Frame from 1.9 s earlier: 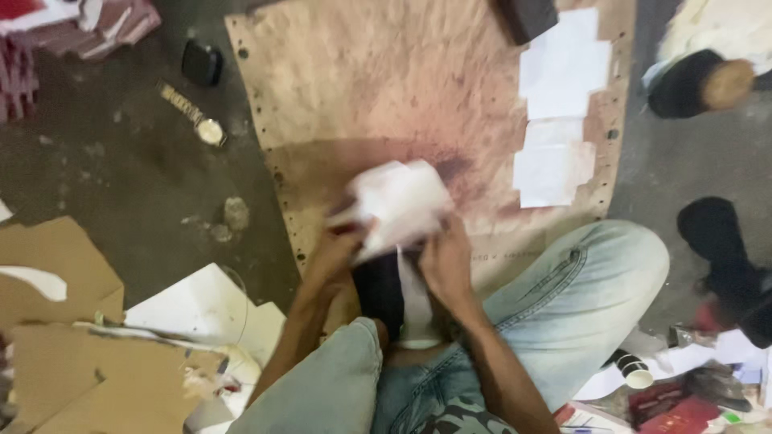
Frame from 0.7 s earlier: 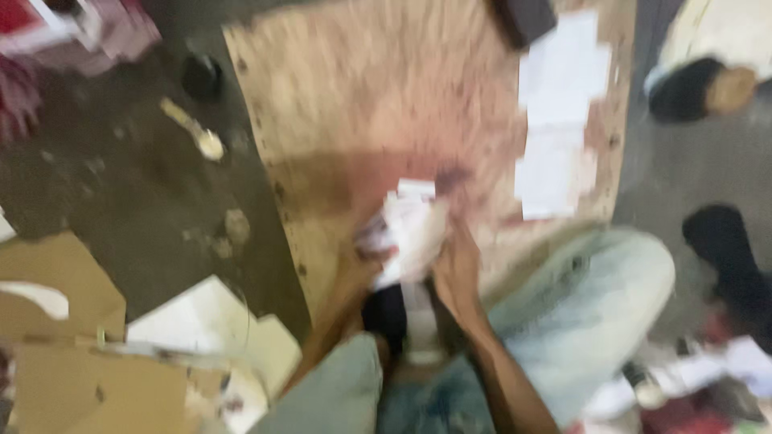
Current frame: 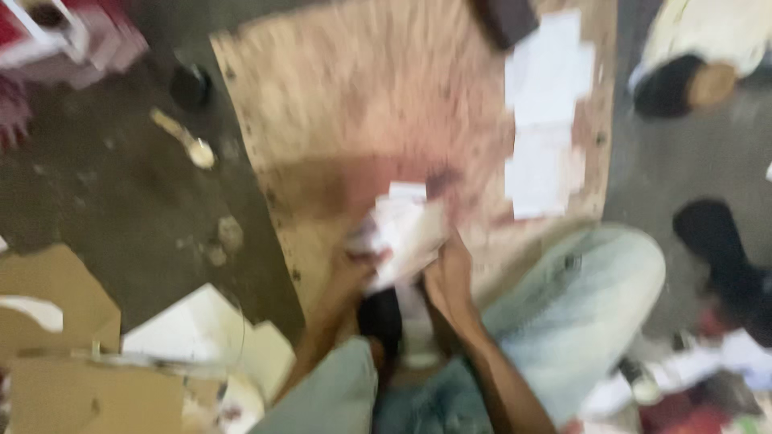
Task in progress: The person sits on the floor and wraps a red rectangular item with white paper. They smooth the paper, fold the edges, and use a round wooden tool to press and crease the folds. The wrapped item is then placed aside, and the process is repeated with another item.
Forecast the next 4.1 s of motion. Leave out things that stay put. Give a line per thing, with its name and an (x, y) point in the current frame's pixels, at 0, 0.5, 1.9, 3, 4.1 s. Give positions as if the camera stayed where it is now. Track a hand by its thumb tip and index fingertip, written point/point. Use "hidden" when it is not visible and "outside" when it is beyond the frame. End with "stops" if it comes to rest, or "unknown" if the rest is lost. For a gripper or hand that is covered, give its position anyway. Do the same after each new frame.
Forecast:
stack of red and white paper box blanks: (401, 235) (401, 232) (398, 226) (400, 211) (387, 218)
left hand: (374, 243)/(364, 221) (374, 239)/(369, 221) (379, 241)/(373, 221) (385, 235)/(375, 214) (349, 229)/(334, 208)

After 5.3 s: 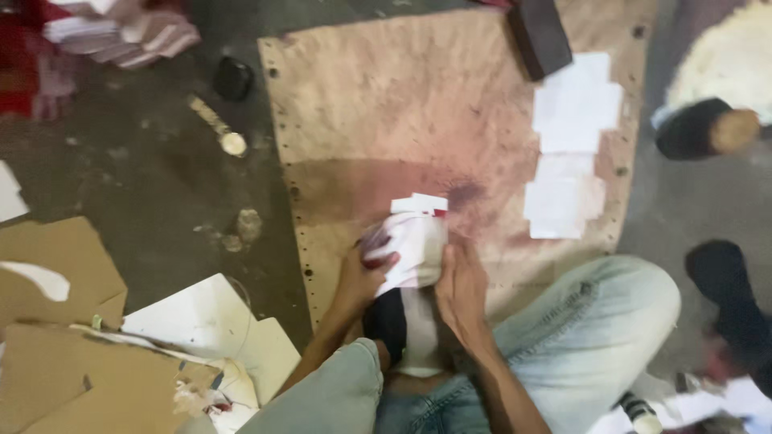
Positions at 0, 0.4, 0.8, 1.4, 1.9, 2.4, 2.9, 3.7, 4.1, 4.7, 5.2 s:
stack of red and white paper box blanks: (408, 241) (387, 220) (411, 235) (403, 229) (397, 226) (411, 236) (413, 238) (419, 231) (407, 224) (406, 226) (424, 233)
left hand: (379, 245)/(375, 229) (383, 242)/(378, 229) (391, 246)/(385, 232) (391, 244)/(385, 232) (392, 243)/(386, 233) (393, 246)/(384, 230) (399, 257)/(392, 240) (403, 243)/(392, 221) (395, 238)/(384, 216) (372, 227)/(358, 205) (401, 240)/(394, 222)
right hand: (437, 257)/(433, 235) (437, 256)/(436, 241) (441, 246)/(435, 230) (436, 252)/(437, 233) (442, 254)/(439, 235) (442, 246)/(439, 232) (441, 248)/(441, 236) (442, 249)/(448, 225) (448, 250)/(448, 233) (448, 245)/(455, 228) (449, 251)/(450, 233)

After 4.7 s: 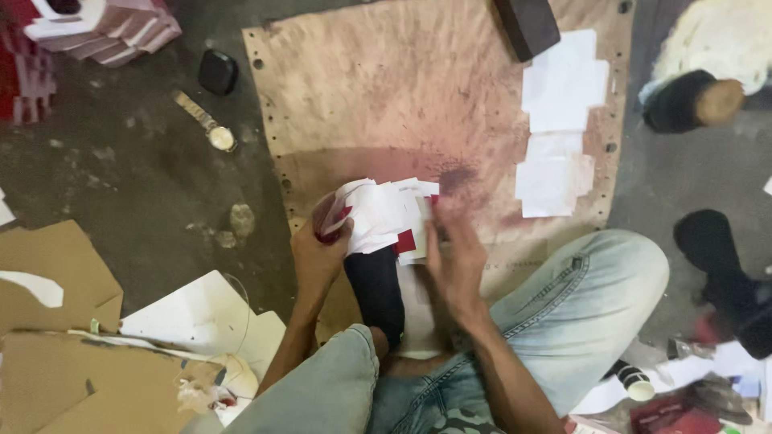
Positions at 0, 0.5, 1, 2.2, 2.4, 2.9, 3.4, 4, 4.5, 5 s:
stack of red and white paper box blanks: (380, 216) (398, 221) (398, 225) (397, 223) (389, 220) (396, 217) (398, 227) (380, 207) stops
left hand: (343, 217)/(327, 196) (375, 230)/(368, 212) (383, 229)/(375, 216) (382, 232)/(370, 215) (377, 228)/(367, 214) (368, 220)/(360, 210) (378, 231)/(368, 212) (377, 224)/(369, 210) stops
right hand: (423, 233)/(429, 214) (425, 239)/(426, 220) (428, 239)/(431, 220) (426, 238)/(428, 217) (423, 236)/(424, 217) (436, 314)/(430, 292) (432, 241)/(433, 222) (420, 240)/(421, 223) (421, 240)/(423, 221) (419, 241)/(421, 230)

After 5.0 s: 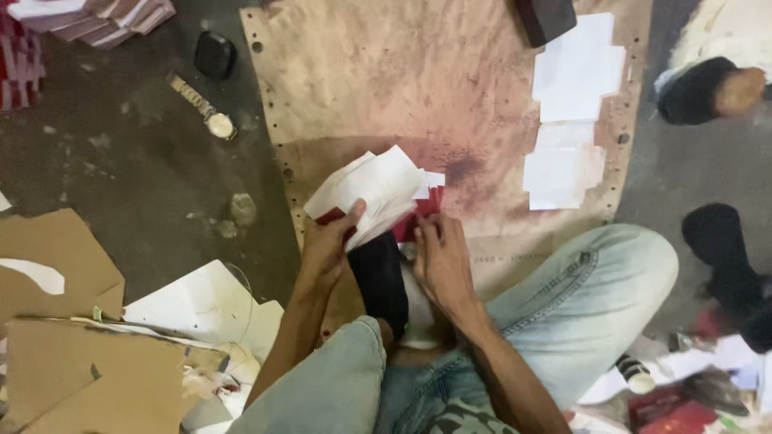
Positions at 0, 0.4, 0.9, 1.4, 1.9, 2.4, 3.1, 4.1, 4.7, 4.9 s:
stack of red and white paper box blanks: (379, 198) (397, 210) (397, 208) (392, 206) (393, 207) (394, 207) (393, 210) (376, 199) (374, 202) (386, 204)
left hand: (379, 215)/(367, 202) (381, 218)/(369, 204) (378, 216)/(366, 201) (372, 214)/(358, 196) (372, 212)/(357, 197) (377, 215)/(363, 198) (374, 204)/(363, 194) (374, 214)/(364, 196) (375, 211)/(352, 192) (368, 207)/(347, 190)

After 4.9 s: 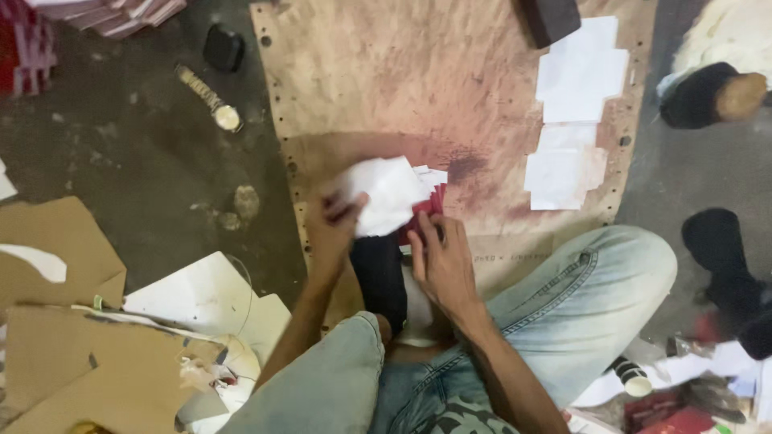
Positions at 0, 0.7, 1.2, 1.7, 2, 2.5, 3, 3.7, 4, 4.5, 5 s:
stack of red and white paper box blanks: (391, 198) (402, 200) (401, 206) (401, 209) (403, 203) (385, 199) (389, 200) (404, 205) (407, 206) (402, 205) (413, 201)
left hand: (373, 201)/(352, 184) (384, 205)/(374, 188) (386, 208)/(358, 189) (383, 200)/(371, 186) (392, 209)/(372, 193) (386, 207)/(370, 188) (386, 206)/(374, 205) (392, 215)/(376, 204) (389, 214)/(374, 209) (401, 218)/(389, 210) (403, 222)/(384, 187)

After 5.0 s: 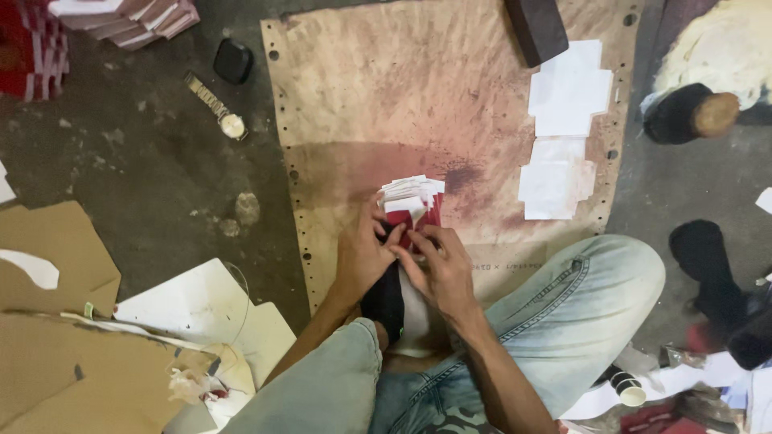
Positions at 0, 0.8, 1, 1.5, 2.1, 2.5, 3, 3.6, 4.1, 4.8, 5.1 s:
stack of red and white paper box blanks: (410, 207) (411, 212) (402, 210) (410, 194) (397, 215) (424, 202) (424, 211) (410, 215) (398, 194) (404, 206) (400, 212)
left hand: (400, 228)/(381, 194) (409, 249)/(387, 186) (396, 241)/(383, 180) (366, 206)/(362, 192) (416, 214)/(420, 207) (431, 238)/(409, 167) (429, 244)/(425, 178) (414, 221)/(406, 197) (412, 229)/(368, 161) (388, 203)/(387, 184) (386, 203)/(386, 191)
right hand: (411, 247)/(419, 233) (433, 209)/(454, 187) (407, 226)/(427, 188) (424, 226)/(441, 175) (433, 197)/(425, 179) (513, 195)/(467, 150) (408, 273)/(424, 199) (437, 198)/(438, 174) (423, 199)/(420, 151) (405, 221)/(429, 174) (407, 225)/(439, 185)

